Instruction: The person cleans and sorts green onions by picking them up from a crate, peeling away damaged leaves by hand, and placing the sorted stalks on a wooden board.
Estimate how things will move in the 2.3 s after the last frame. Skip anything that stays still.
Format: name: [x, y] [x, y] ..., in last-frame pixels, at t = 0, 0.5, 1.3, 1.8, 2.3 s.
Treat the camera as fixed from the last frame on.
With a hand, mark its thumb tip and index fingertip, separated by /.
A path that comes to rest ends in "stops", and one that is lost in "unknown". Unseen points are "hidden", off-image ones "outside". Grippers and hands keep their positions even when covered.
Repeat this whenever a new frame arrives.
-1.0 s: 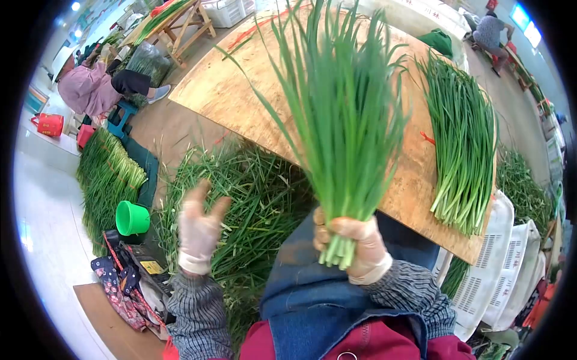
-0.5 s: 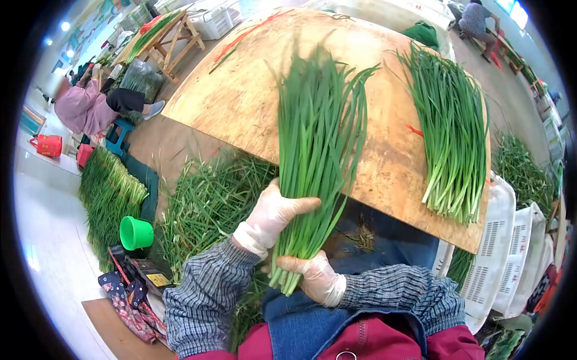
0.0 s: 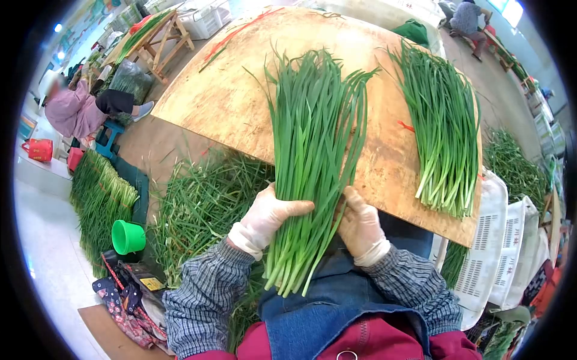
bunch of green onions: [311, 162] [348, 82] [440, 47] [472, 128] [460, 133]
left hand: [313, 207]/[311, 184] [358, 174]/[330, 112] [443, 91]/[428, 74] [488, 122]/[473, 128] [458, 122]/[442, 108]
right hand: [350, 188]/[332, 181] [353, 116]/[346, 88] [444, 64]/[439, 56] [485, 111]/[478, 120] [472, 124]/[481, 127]

